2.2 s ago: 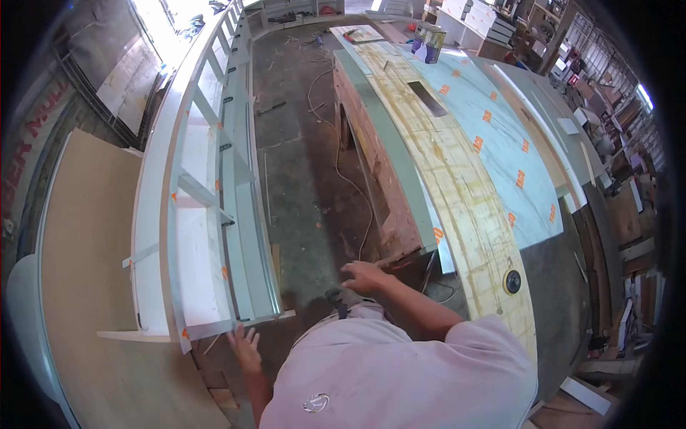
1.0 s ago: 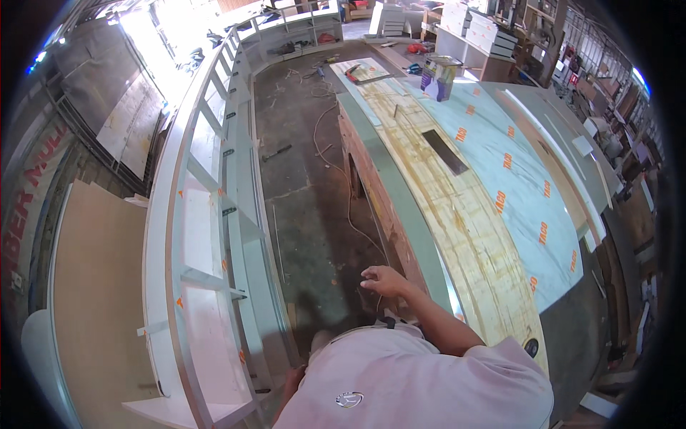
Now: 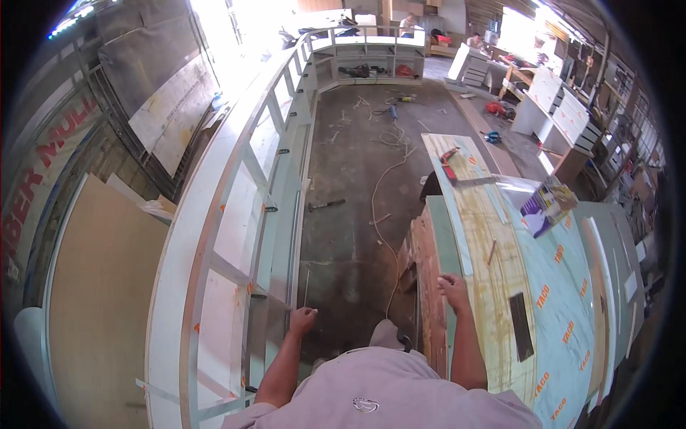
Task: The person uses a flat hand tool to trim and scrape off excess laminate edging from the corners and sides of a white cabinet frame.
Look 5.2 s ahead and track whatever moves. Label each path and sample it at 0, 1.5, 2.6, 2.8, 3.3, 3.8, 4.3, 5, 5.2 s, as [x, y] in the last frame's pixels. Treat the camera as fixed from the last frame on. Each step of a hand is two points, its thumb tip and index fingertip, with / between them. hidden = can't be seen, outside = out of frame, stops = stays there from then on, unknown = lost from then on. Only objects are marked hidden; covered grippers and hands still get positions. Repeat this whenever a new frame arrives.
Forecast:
steel try square with red handle: [467, 181] [476, 182] [350, 190] [303, 323] outside outside outside outside outside
left hand: [317, 311]/[313, 314] [213, 255]/[197, 253] [312, 326]/[318, 328] [297, 379]/[316, 365] outside outside outside outside outside
right hand: [439, 280]/[438, 277] [446, 179]/[453, 176] [375, 158]/[365, 152] [314, 268]/[297, 264] outside outside outside outside outside

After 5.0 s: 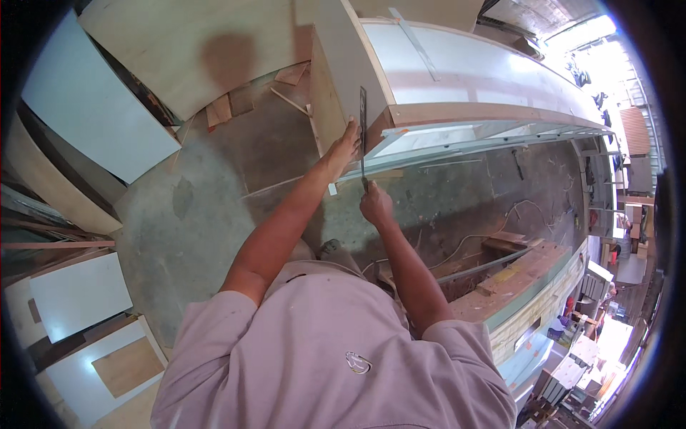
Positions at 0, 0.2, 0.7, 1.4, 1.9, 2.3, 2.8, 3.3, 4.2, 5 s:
steel try square with red handle: [363, 137] [358, 137] [359, 141] [356, 136] [352, 133] [354, 134] [351, 132] [350, 131] [375, 197] [382, 146]
left hand: [350, 118]/[356, 127] [350, 118]/[354, 124] [359, 119]/[360, 121] [349, 119]/[356, 125] [347, 118]/[356, 125] [348, 120]/[354, 123] [346, 119]/[351, 122] [337, 123]/[350, 128] [352, 148]/[359, 156] [372, 144]/[370, 132]
right hand: [366, 194]/[368, 188] [362, 189]/[363, 181] [364, 190]/[365, 186] [363, 189]/[363, 182] [361, 188]/[360, 181] [359, 187]/[359, 182] [356, 183]/[357, 178] [356, 184]/[357, 181] [366, 204]/[370, 191] [383, 165]/[387, 169]

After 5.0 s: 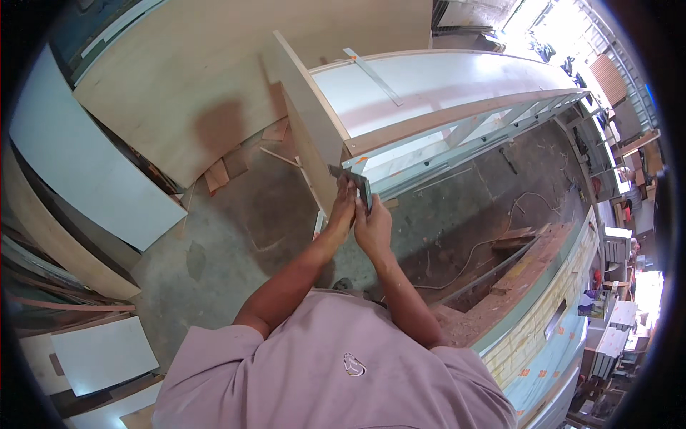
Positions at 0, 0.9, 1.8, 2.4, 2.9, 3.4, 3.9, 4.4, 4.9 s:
steel try square with red handle: [355, 180] [362, 166] [549, 261] [531, 185] [490, 123] [488, 117] [475, 109] [467, 115] [460, 112]
left hand: [348, 181]/[348, 171] [351, 166]/[349, 161] [371, 167]/[372, 155] [363, 163]/[369, 157] [349, 162]/[346, 155] [341, 167]/[332, 164] [339, 170]/[326, 166] [347, 174]/[329, 166] [345, 176]/[327, 167]
right hand: [358, 196]/[364, 199] [368, 186]/[372, 190] [539, 307]/[531, 286] [521, 213]/[530, 202] [481, 157]/[488, 134] [476, 143]/[481, 126] [466, 137]/[469, 119] [457, 151]/[461, 129] [449, 148]/[453, 125]

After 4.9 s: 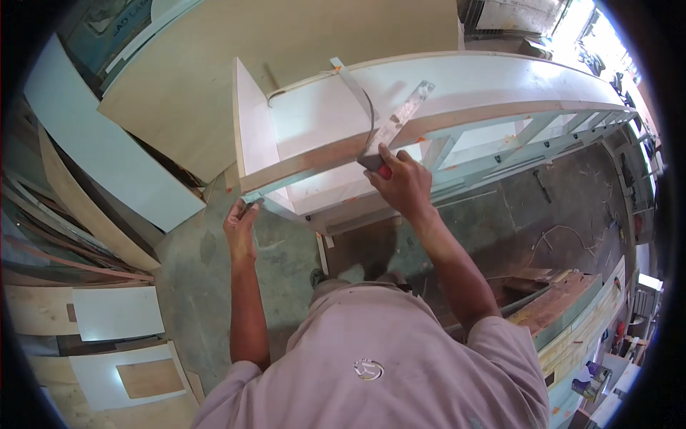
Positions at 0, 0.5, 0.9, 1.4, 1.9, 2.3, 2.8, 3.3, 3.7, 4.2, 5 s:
steel try square with red handle: [392, 129] [374, 141] [367, 134] [345, 153] [321, 159] [297, 158] [291, 169] [311, 167] [309, 167] [279, 167] [199, 196]
curved thin laminate edging strip: [370, 109] [369, 111] [342, 108] [341, 101] [303, 117] [281, 110] [271, 121] [281, 119] [281, 119] [249, 119] hidden
left hand: [253, 206]/[246, 195] [255, 211]/[250, 196] [255, 214]/[251, 195] [256, 217]/[251, 193] [253, 219]/[252, 192] [250, 219]/[252, 189] [252, 213]/[247, 189] [263, 202]/[258, 186] [211, 187]/[203, 181] [217, 221]/[204, 210] [173, 206]/[206, 193]
right hand: [371, 177]/[382, 147] [353, 195]/[364, 162] [347, 187]/[360, 156] [325, 199]/[336, 167] [301, 211]/[311, 179] [281, 213]/[291, 182] [281, 227]/[287, 195] [298, 220]/[308, 187] [296, 222]/[304, 189] [271, 221]/[276, 189] [221, 258]/[207, 235]

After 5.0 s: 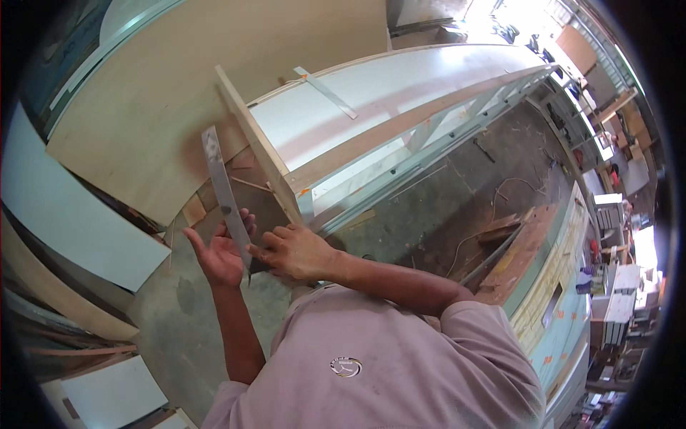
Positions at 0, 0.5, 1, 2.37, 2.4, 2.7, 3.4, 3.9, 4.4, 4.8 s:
steel try square with red handle: [229, 206] [380, 161] [399, 153] [405, 122] [404, 122] [412, 122] [428, 123] [427, 109] [439, 115] [447, 115]
long curly laminate edging strip: hidden hidden hidden hidden hidden hidden [413, 103] [427, 88] [423, 85] [429, 82]
left hand: [191, 228]/[227, 207] [203, 199]/[206, 193] [364, 125]/[345, 131] [378, 103]/[354, 113] [378, 101]/[354, 112] [385, 100]/[361, 109] [400, 97]/[375, 106] [402, 91]/[380, 99] [412, 93]/[392, 100] [420, 92]/[400, 98]
right hand: [274, 272]/[252, 250] [388, 222]/[388, 190] [430, 166]/[416, 173] [438, 136]/[428, 143] [435, 133]/[426, 140] [441, 132]/[432, 140] [452, 129]/[444, 137] [454, 117]/[446, 124] [464, 122]/[457, 129] [470, 119]/[463, 126]

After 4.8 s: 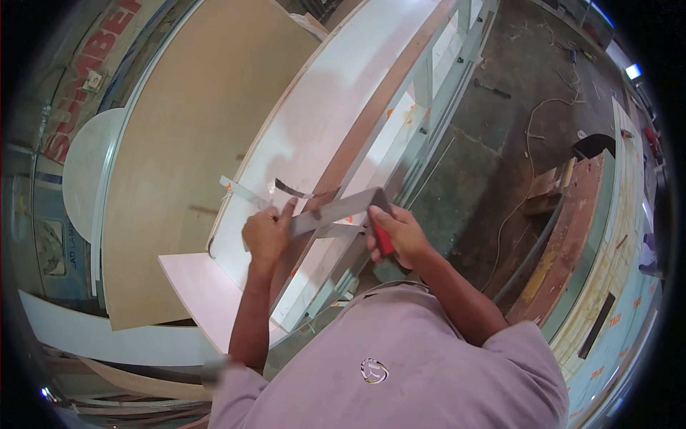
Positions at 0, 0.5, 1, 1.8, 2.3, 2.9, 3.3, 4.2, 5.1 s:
steel try square with red handle: [338, 210] [330, 182] [344, 169] [370, 152] [358, 135] [374, 117] [380, 104] [416, 80] [417, 57]
long curly laminate edging strip: [285, 188] [289, 145] [288, 142] [300, 152] [306, 114] [295, 122] [302, 74] [306, 20] outside
left hand: [290, 200]/[274, 224] [289, 178]/[274, 207] [302, 165]/[285, 192] [320, 144]/[301, 167] [318, 134]/[300, 165] [331, 117]/[315, 145] [339, 104]/[322, 134] [369, 72]/[351, 97] [379, 52]/[361, 74]
right hand: [369, 203]/[364, 219] [367, 179]/[365, 194] [383, 165]/[379, 180] [403, 142]/[398, 159] [396, 130]/[394, 147] [411, 105]/[409, 123] [415, 96]/[413, 112] [447, 70]/[444, 85] [449, 51]/[447, 64]

